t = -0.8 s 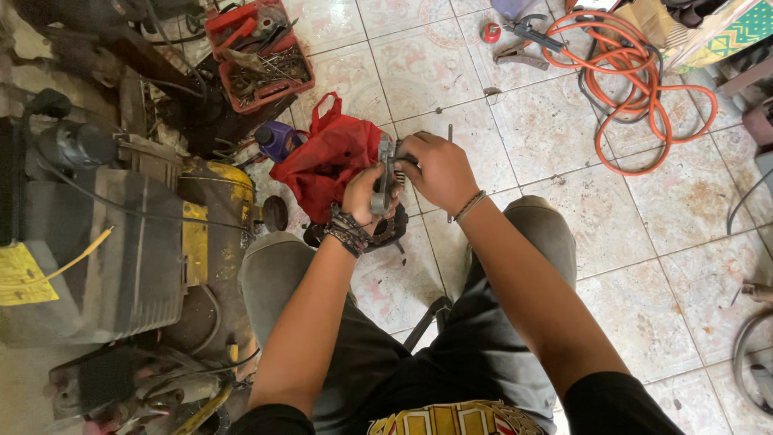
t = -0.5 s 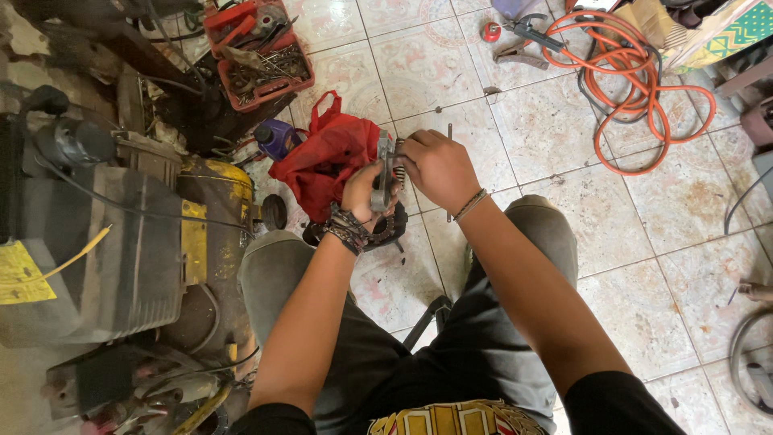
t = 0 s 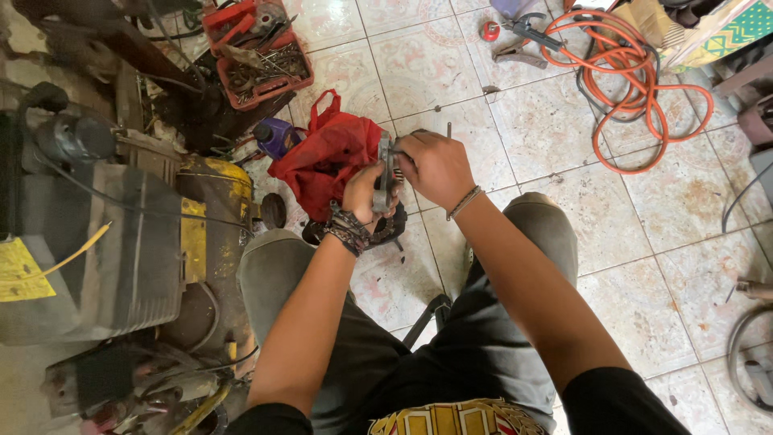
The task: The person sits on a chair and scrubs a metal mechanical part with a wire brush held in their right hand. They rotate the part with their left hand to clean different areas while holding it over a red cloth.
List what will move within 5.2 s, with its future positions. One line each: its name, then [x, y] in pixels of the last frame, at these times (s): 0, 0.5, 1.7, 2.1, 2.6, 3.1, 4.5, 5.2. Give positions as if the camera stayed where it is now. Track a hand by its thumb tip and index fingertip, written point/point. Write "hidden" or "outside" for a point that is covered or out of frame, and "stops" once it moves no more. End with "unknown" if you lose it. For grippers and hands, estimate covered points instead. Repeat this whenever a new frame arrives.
small dark wire brush: [399, 151] [403, 169] [410, 161] [416, 149] [407, 163] [406, 165] [407, 159] [414, 153]
left hand: [383, 160]/[395, 177] [380, 162]/[390, 173] [386, 164]/[382, 162] [388, 164]/[387, 159] [385, 160]/[391, 166] [376, 163]/[391, 174] [382, 164]/[388, 170] [390, 167]/[393, 168]
right hand: [396, 158]/[404, 156] [398, 175]/[404, 164] [406, 161]/[410, 170] [408, 159]/[410, 168] [414, 150]/[413, 163] [398, 166]/[400, 165] [398, 164]/[402, 160] [403, 162]/[409, 167]

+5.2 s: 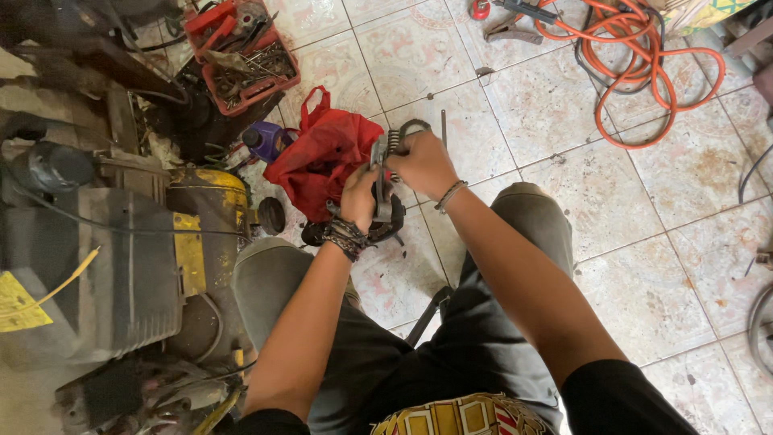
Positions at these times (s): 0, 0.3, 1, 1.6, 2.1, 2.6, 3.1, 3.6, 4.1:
grey metal part with springs: [382, 175] [382, 177] [375, 176] [372, 175] [377, 175] [383, 174] [377, 171] [364, 167] [376, 180]
small dark wire brush: [400, 150] [402, 147] [390, 150] [388, 162] [387, 152] [390, 161] [385, 166] [410, 135] [388, 160]
left hand: [378, 165]/[382, 165] [374, 168]/[381, 171] [374, 165]/[384, 170] [369, 165]/[383, 175] [388, 164]/[382, 164] [373, 160]/[375, 161] [372, 155]/[370, 157] [359, 155]/[376, 170] [380, 166]/[376, 164]
right hand: [389, 160]/[397, 165] [395, 154]/[400, 165] [389, 158]/[390, 150] [378, 170]/[385, 161] [383, 159]/[388, 153] [389, 170]/[391, 162] [373, 176]/[379, 168] [396, 141]/[398, 135] [377, 167]/[381, 162]

